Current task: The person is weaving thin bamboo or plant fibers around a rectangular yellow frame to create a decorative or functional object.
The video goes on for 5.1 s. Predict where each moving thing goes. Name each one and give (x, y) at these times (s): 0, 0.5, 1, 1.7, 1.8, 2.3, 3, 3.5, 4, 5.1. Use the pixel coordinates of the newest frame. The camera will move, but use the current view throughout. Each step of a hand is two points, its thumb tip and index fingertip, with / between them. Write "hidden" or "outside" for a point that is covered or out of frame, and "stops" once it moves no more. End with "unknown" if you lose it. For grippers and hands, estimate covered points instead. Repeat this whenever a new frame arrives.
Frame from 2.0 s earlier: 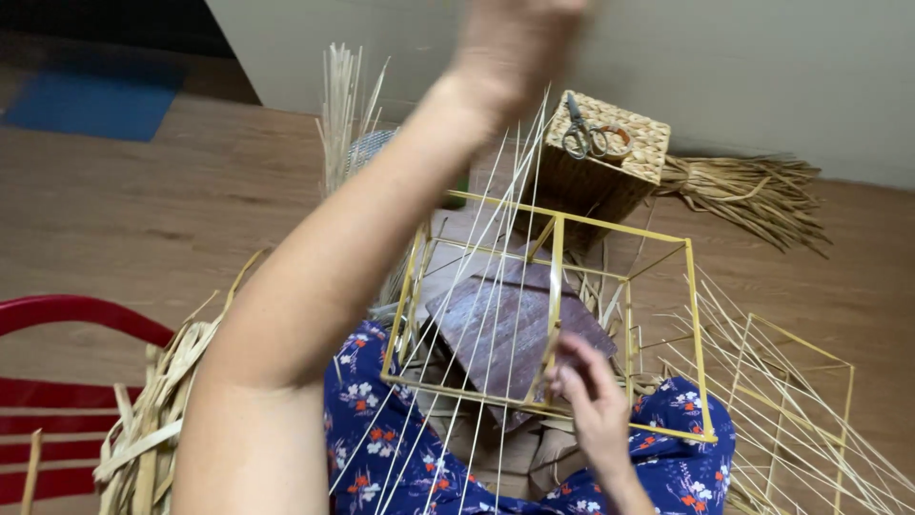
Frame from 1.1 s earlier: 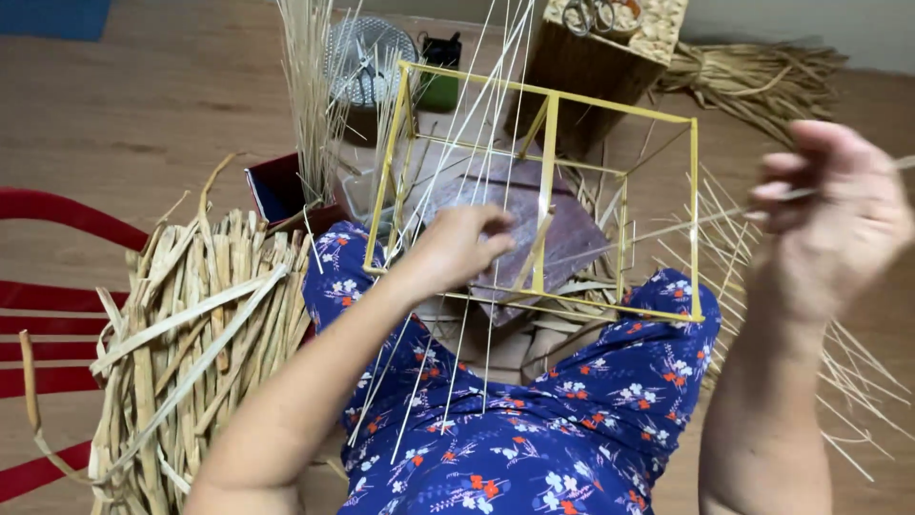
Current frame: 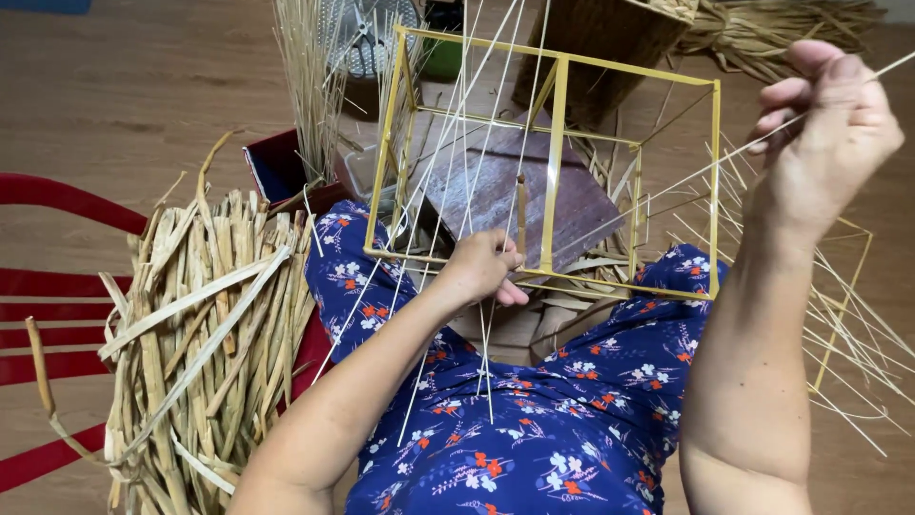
thin bamboo stick: (736, 153) (541, 103) (535, 153) (537, 174) (538, 175) (535, 167) (514, 139) (542, 171) stops
short flat fiber strip: (520, 217) (520, 217) (520, 217) (505, 239) (507, 247) (542, 289) (534, 271) (567, 276) (556, 256) (548, 251)
left hand: (521, 256)/(517, 262) (521, 253)/(518, 258) (518, 253)/(517, 255) (512, 251)/(511, 248) (516, 250)/(522, 262) (530, 251)/(529, 263) (529, 254)/(517, 272) (517, 252)/(521, 246) (536, 254)/(533, 230) (539, 275)/(543, 252)
right hand: (830, 65)/(787, 71) (545, 150)/(534, 151) (514, 315)/(507, 327) (522, 302)/(520, 275) (514, 294)/(513, 273) (560, 296)/(552, 302) (542, 303)/(542, 278) (581, 278)/(564, 283) (581, 252)/(556, 253) (565, 243)/(546, 240)

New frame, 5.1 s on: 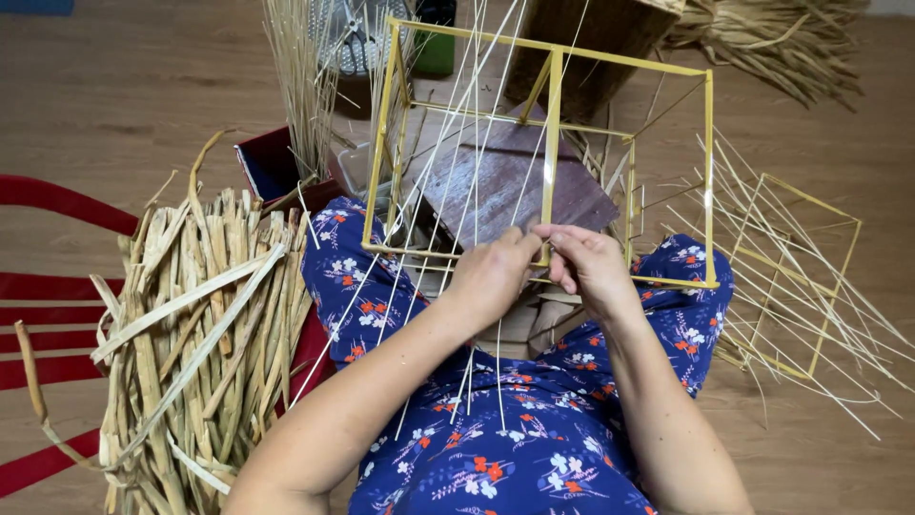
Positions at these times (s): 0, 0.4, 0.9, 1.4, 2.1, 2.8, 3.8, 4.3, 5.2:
short flat fiber strip: (540, 243) (537, 265) (551, 266) (546, 248) (535, 270) (551, 254) hidden hidden hidden
long flat dried fiber strip: (189, 365) (189, 365) (189, 365) (189, 365) (189, 365) (189, 365) (183, 385) (274, 371) (397, 359)
left hand: (532, 269)/(536, 245) (531, 261)/(526, 255) (528, 269)/(532, 258) (533, 264)/(539, 252) (533, 260)/(524, 261) (542, 264)/(535, 255) (264, 295)/(237, 279) (418, 284)/(422, 271) (540, 274)/(543, 257)
right hand: (558, 237)/(539, 233) (550, 295)/(544, 285) (573, 260)/(556, 275) (523, 218)/(540, 229) (532, 291)/(525, 286) (580, 254)/(561, 257) (569, 252)/(571, 250) (561, 252)/(565, 247) (613, 264)/(606, 248)

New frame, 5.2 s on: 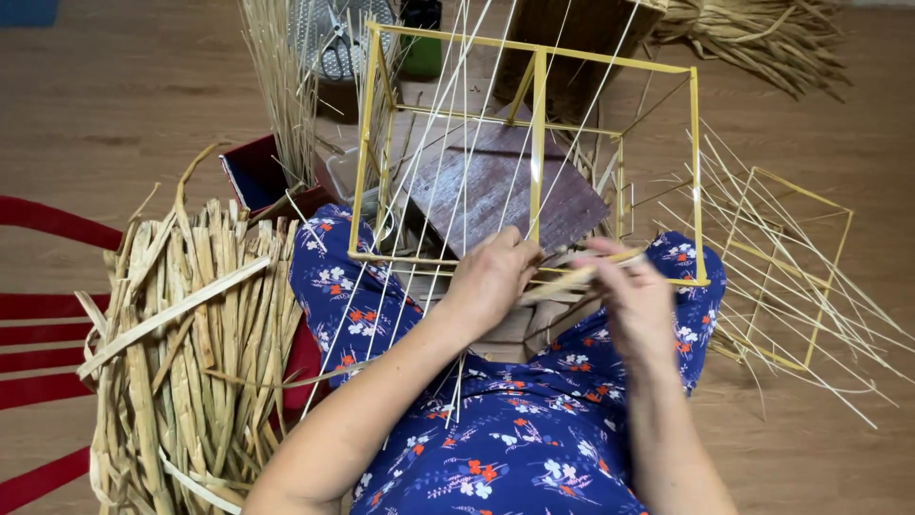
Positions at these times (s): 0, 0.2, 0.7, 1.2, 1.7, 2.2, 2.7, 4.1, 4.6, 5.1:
long flat dried fiber strip: (393, 358) (628, 345) (633, 292) (644, 312) (640, 311) (628, 299) (691, 300) (548, 339) (673, 102) (627, 128)
left hand: (535, 270)/(537, 253) (533, 268)/(535, 259) (534, 277)/(538, 268) (530, 267)/(538, 251) (536, 265)/(534, 258) (544, 268)/(539, 265) (544, 281)/(544, 270) (533, 273)/(541, 261) (548, 264)/(537, 255) (537, 284)/(540, 273)
right hand: (606, 259)/(599, 244) (850, 270)/(821, 276) (636, 289)/(633, 280) (563, 279)/(565, 276) (541, 300)/(548, 286) (576, 311)/(590, 298) (695, 258)/(651, 247) (553, 297)/(543, 311) (717, 237)/(691, 248) (546, 280)/(572, 247)

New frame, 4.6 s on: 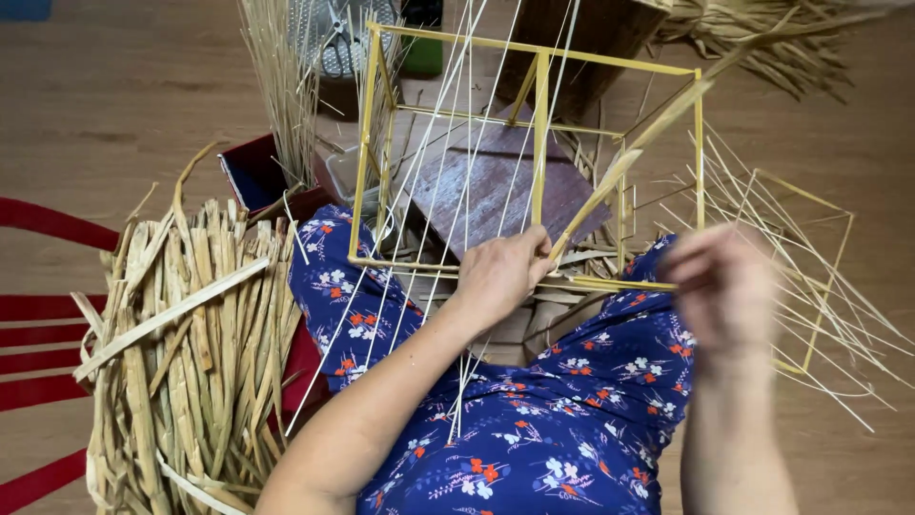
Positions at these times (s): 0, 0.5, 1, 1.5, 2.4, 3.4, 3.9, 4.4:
yellow rectangular wire frame: (532, 162) (536, 159) (534, 164) (534, 168) (554, 191) (553, 192) (545, 183) (545, 183)
thin bamboo stick: hidden hidden hidden hidden hidden (278, 1) (569, 104) (504, 60)
long flat dried fiber strip: (686, 97) (637, 124) (593, 289) (609, 98) (623, 123) (628, 124) (636, 123) (653, 120)
left hand: (554, 259)/(542, 251) (542, 280)/(545, 269) (552, 297)/(555, 271) (556, 254)/(542, 252) outside outside (893, 113)/outside (666, 203)/(706, 186)
right hand: (725, 235)/(699, 245) (550, 276)/(577, 243) (601, 291)/(576, 296) (558, 268)/(556, 256) (564, 257)/(576, 271) (560, 258)/(572, 267) (506, 182)/(508, 143) (479, 131)/(489, 95)

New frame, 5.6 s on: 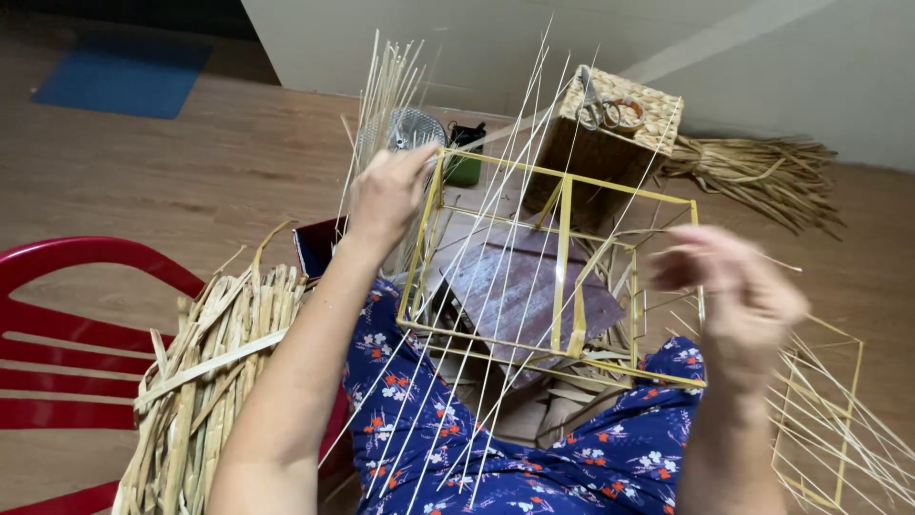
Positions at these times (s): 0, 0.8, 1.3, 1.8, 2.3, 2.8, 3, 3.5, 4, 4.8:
yellow rectangular wire frame: (555, 269) (553, 244) (554, 238) (555, 232) (555, 238) (555, 241) (553, 238) (558, 237) stops
thin bamboo stick: (629, 79) (772, 260) (637, 231) (619, 227) (622, 230) (662, 237) (628, 235) (613, 217) (625, 224) (587, 223)
long flat dried fiber strip: (629, 233) (629, 233) (664, 218) (631, 209) (631, 184) (618, 248) (610, 256) (681, 367) (703, 231) (564, 186)
left hand: (430, 166)/(439, 147) (561, 322)/(550, 304) (573, 328)/(569, 321) (566, 318)/(560, 316) (567, 320)/(560, 290) (565, 320)/(579, 317) (573, 325)/(566, 323) (574, 341)/(569, 330) (571, 328)/(567, 329) (582, 332)/(571, 323)
right hand: (705, 247)/(683, 238) (815, 244)/(814, 236) (587, 301)/(583, 303) (574, 312)/(572, 304) (568, 354)/(570, 324) (542, 313)/(537, 302) (564, 339)/(555, 329) (651, 334)/(620, 334) (609, 343)/(609, 337) (576, 296)/(578, 302)

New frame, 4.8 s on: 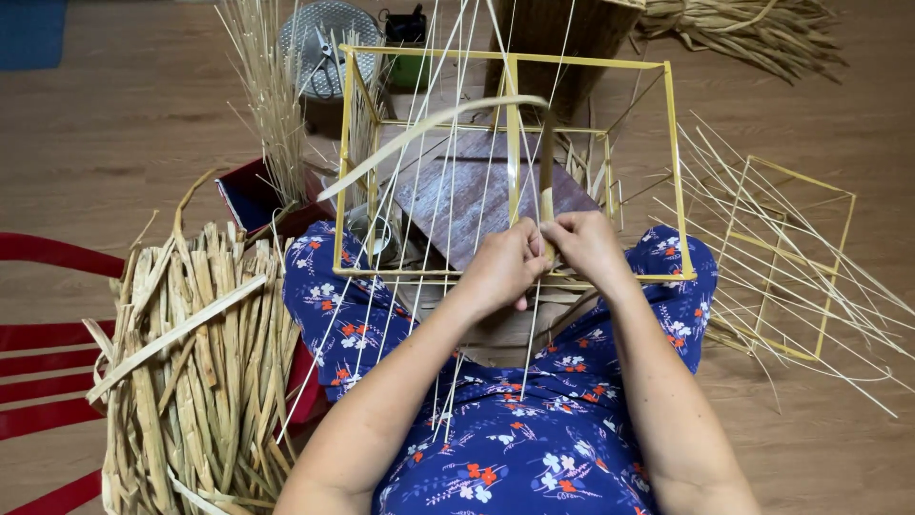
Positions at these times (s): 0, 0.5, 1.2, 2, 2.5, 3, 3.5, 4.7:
yellow rectangular wire frame: (513, 166) (510, 170) (505, 167) (514, 195) (516, 196) (506, 196) (506, 196) (504, 162)
thin bamboo stick: (525, 143) (556, 148) (569, 135) (570, 100) (584, 89) (558, 102) (558, 102) (574, 131)
thin bamboo stick: hidden hidden hidden hidden hidden hidden (628, 196) (648, 159)
long flat dried fiber strip: (500, 102) (572, 238) (731, 138) (624, 178) (613, 167) (600, 160) (600, 160) (607, 144)
left hand: (552, 264)/(539, 257) (548, 260)/(537, 274) (561, 269)/(554, 270) (432, 127)/(442, 111) outside outside (752, 237)/(775, 210) (553, 263)/(545, 259)
right hand: (546, 226)/(549, 231) (544, 291)/(558, 252) (820, 149)/(739, 132) (561, 260)/(573, 269) (562, 263)/(572, 268) (621, 229)/(631, 225) (612, 230)/(615, 183) (639, 169)/(627, 159)

